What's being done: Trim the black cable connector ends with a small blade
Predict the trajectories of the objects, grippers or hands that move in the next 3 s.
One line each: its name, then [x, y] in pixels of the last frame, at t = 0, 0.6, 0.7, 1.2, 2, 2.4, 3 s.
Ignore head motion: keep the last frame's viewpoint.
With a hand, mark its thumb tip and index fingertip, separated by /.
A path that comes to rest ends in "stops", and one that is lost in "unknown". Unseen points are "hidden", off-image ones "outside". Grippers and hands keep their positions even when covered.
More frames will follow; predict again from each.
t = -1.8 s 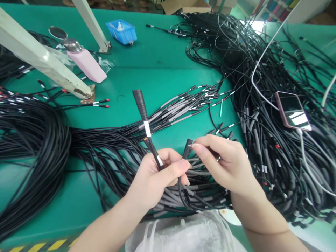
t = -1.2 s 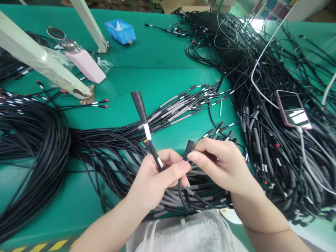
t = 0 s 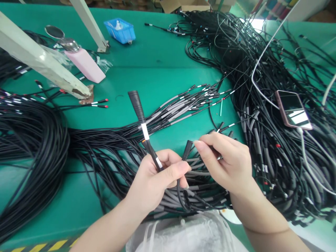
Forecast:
small thin metal blade: [214, 151] [221, 149] [218, 152] [216, 153] [218, 153] [216, 153] [279, 125]
left hand: [190, 161]/[178, 179] [189, 162]/[179, 176] [189, 161]/[178, 176] [189, 162]/[178, 177] [189, 162]/[177, 176] [191, 165]/[179, 179] [199, 157]/[202, 167]
right hand: [196, 143]/[199, 151] [200, 143]/[202, 154] [197, 143]/[199, 154] [197, 143]/[198, 153] [198, 144]/[201, 156] [195, 146]/[200, 157] [250, 121]/[249, 124]

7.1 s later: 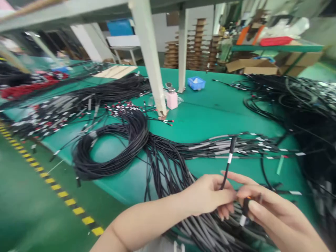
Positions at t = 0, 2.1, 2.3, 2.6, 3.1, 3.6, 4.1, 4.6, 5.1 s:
black cable ends with connectors and white labels: [245, 209] [255, 200] [256, 195] [257, 192] [250, 187] [242, 179] [242, 179] [243, 180] [244, 183]
small thin metal blade: hidden [275, 195] [280, 192] [290, 193] [278, 184] [282, 198] [271, 201] [276, 200] [285, 197]
right hand: [248, 199]/[239, 195] [256, 196]/[250, 190] [258, 191]/[254, 184] [259, 189]/[259, 181] [259, 179]/[252, 177] [257, 182]/[253, 186] [248, 185]/[247, 194] [251, 184]/[250, 193] [259, 179]/[257, 187]

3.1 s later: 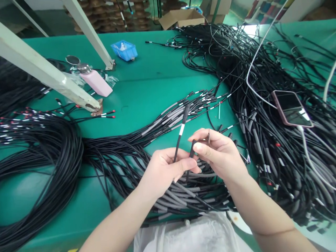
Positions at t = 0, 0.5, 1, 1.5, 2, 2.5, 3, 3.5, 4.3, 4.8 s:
black cable ends with connectors and white labels: [192, 152] [185, 148] [185, 148] [186, 149] stops
small thin metal blade: [208, 139] [214, 149] [208, 155] [211, 153] [216, 147] [214, 148] [216, 147] [215, 149] [213, 152] [212, 151]
left hand: [200, 160]/[194, 164] [191, 153]/[189, 160] [191, 154]/[186, 164] [191, 154]/[186, 162] [192, 156]/[189, 165] [192, 156]/[188, 165] [191, 156]/[188, 165] [192, 156]/[186, 166] stops
right hand: [194, 143]/[191, 142] [196, 145]/[194, 149] [190, 151]/[191, 159] [191, 150]/[193, 158] [196, 141]/[197, 148] [194, 143]/[197, 150] [195, 142]/[199, 150] [196, 144]/[198, 152] [193, 146]/[196, 155] [192, 146]/[196, 155]

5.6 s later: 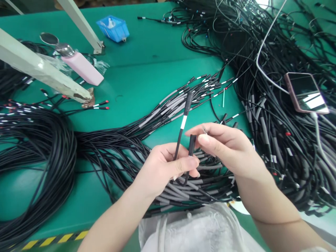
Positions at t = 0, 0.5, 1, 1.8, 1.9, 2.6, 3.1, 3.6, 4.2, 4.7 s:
small thin metal blade: [205, 131] [218, 142] [218, 147] [215, 147] [212, 148] [215, 144] [219, 142] [218, 143] [214, 147] [214, 146]
left hand: [204, 158]/[184, 168] [202, 163]/[178, 167] [199, 157]/[178, 167] [201, 160]/[179, 167] [201, 159]/[179, 168] [199, 156]/[176, 166] [200, 158]/[177, 167] [200, 157]/[177, 168] stops
right hand: [195, 136]/[187, 139] [196, 138]/[196, 143] [194, 142]/[196, 149] [193, 143]/[195, 149] [190, 149]/[196, 157] [196, 136]/[197, 144] [197, 136]/[199, 146] [197, 138]/[201, 151] [191, 142]/[203, 156] [194, 143]/[201, 156]

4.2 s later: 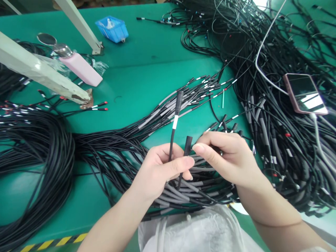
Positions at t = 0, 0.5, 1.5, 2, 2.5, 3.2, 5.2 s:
small thin metal blade: [215, 149] [215, 148] [212, 151] [208, 148] [214, 144] [218, 142] hidden
right hand: [192, 144]/[204, 158] [194, 145]/[201, 158] [191, 149]/[195, 160] [194, 144]/[189, 147] [195, 143]/[191, 146] [199, 141]/[199, 141] unknown

